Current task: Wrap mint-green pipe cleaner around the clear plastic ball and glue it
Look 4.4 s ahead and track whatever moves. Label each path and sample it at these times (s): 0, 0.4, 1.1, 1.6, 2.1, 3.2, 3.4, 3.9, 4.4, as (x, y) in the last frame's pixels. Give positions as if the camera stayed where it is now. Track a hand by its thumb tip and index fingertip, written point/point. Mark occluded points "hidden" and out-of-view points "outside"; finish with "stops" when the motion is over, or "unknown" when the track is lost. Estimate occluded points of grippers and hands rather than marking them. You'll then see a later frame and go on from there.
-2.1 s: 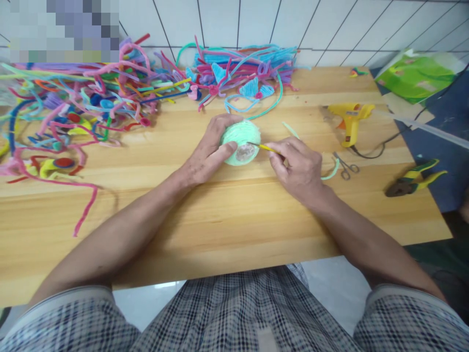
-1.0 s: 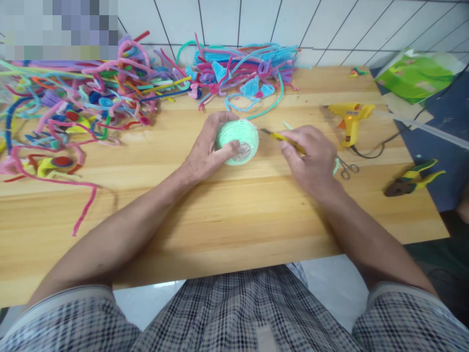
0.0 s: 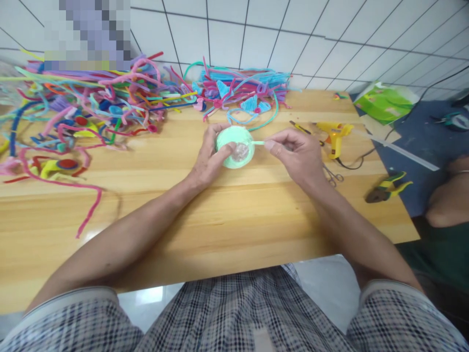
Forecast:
mint-green pipe cleaner: (261, 143) (270, 148) (267, 151) (267, 152) (268, 153) (295, 153) stops
right hand: (261, 143)/(264, 145) (247, 144)/(253, 150) (251, 147)/(253, 152) (252, 147)/(254, 153) (250, 149)/(254, 155) (256, 152)/(239, 150) (256, 151)/(239, 150) (253, 152)/(241, 149) (259, 152)/(242, 151)

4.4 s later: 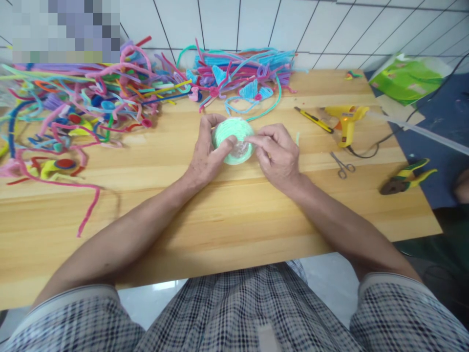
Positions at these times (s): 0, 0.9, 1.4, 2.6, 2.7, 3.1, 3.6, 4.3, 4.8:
mint-green pipe cleaner: (298, 140) (307, 144) (298, 135) hidden hidden hidden hidden hidden hidden

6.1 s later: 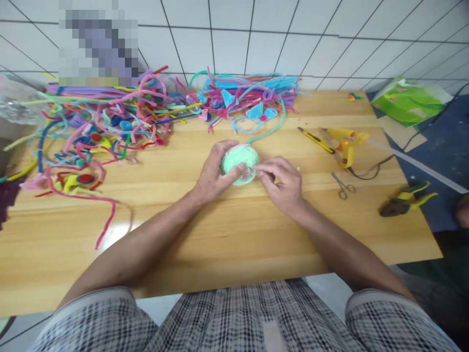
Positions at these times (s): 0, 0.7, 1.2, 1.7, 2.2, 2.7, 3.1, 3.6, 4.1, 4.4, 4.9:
mint-green pipe cleaner: hidden hidden hidden hidden (298, 164) (296, 166) (296, 169) (304, 172) (302, 172) (295, 168) (300, 166)
right hand: (258, 171)/(249, 170) (256, 170)/(250, 170) (257, 169)/(250, 169) (257, 169)/(250, 169) (255, 168)/(255, 167) (262, 171)/(244, 170) (262, 172)/(246, 168) (264, 170)/(249, 167) (265, 170)/(249, 166) (266, 169)/(250, 166) (269, 168)/(253, 164)

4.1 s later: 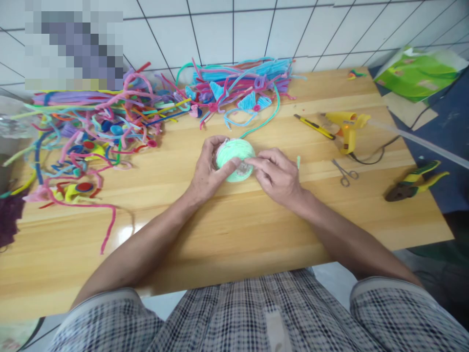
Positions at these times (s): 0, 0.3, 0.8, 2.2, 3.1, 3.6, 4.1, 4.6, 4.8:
mint-green pipe cleaner: (298, 162) (291, 159) (296, 157) (266, 144) (260, 156) stops
left hand: (239, 161)/(227, 141) (236, 162)/(230, 137) (243, 167)/(230, 138) (238, 157)/(223, 135) (244, 160)/(229, 137) (242, 158)/(230, 136) (242, 158)/(229, 135) (245, 157)/(233, 135) (246, 157)/(234, 134)
right hand: (260, 164)/(243, 161) (261, 163)/(244, 161) (264, 161)/(247, 158) (250, 179)/(242, 179) (255, 180)/(253, 180) (257, 180)/(256, 181) stops

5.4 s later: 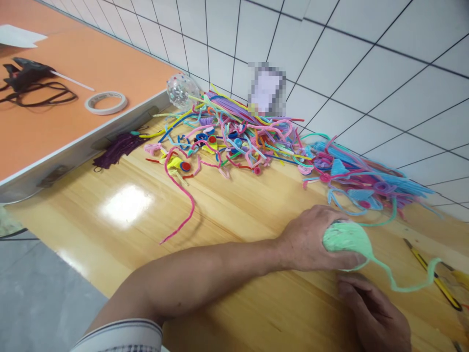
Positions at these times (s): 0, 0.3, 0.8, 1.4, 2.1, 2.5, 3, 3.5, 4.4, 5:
mint-green pipe cleaner: (403, 289) (401, 289) (402, 289) (402, 288) (401, 288) (400, 288) (401, 289) (401, 290) (405, 293) (414, 299)
left hand: (371, 270)/(352, 224) (371, 270)/(353, 225) (369, 269)/(353, 226) (368, 267)/(353, 226) (367, 267)/(352, 224) (366, 266)/(352, 224) (373, 268)/(352, 224) (366, 268)/(354, 226) (365, 266)/(351, 224) (360, 261)/(344, 218)
right hand: (339, 282)/(336, 281) (339, 281)/(335, 281) (336, 281)/(335, 281) (338, 281)/(334, 280) (338, 281)/(334, 280) (338, 280)/(334, 279) (337, 280)/(333, 280) (336, 281)/(334, 281) (334, 277)/(329, 277) (333, 276)/(322, 272)

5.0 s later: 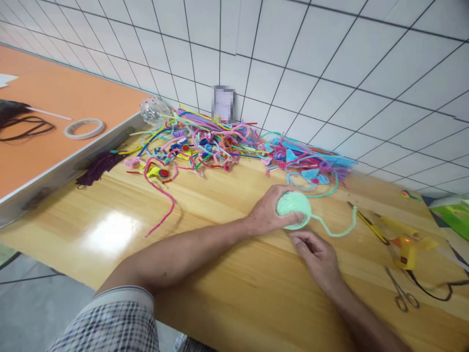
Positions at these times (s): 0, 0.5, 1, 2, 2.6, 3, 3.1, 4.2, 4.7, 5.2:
clear plastic ball wrapped in mint green: (294, 208) (292, 210) (293, 209) (296, 222) (303, 232) (299, 232) stops
mint-green pipe cleaner: (337, 235) (336, 237) (337, 237) (354, 252) (359, 261) (355, 260) (354, 256) stops
smartphone: (224, 104) (224, 104) (224, 104) (224, 104) (224, 104) (224, 104) (224, 104) (228, 72) (255, 79) (251, 73)
left hand: (304, 219)/(294, 192) (301, 218)/(292, 192) (302, 218)/(293, 192) (304, 234)/(299, 203) (313, 254)/(310, 215) (290, 187)/(278, 165) (262, 136)/(246, 117) (239, 97)/(212, 72) (253, 109)/(233, 71) (249, 105)/(229, 66)
right hand: (293, 238)/(288, 239) (292, 238)/(285, 238) (291, 238)/(285, 238) (313, 231)/(312, 209) (310, 233)/(303, 209) (309, 234)/(303, 213) (309, 235)/(302, 214) (309, 239)/(299, 215) (309, 239)/(299, 217) (307, 239)/(304, 216)

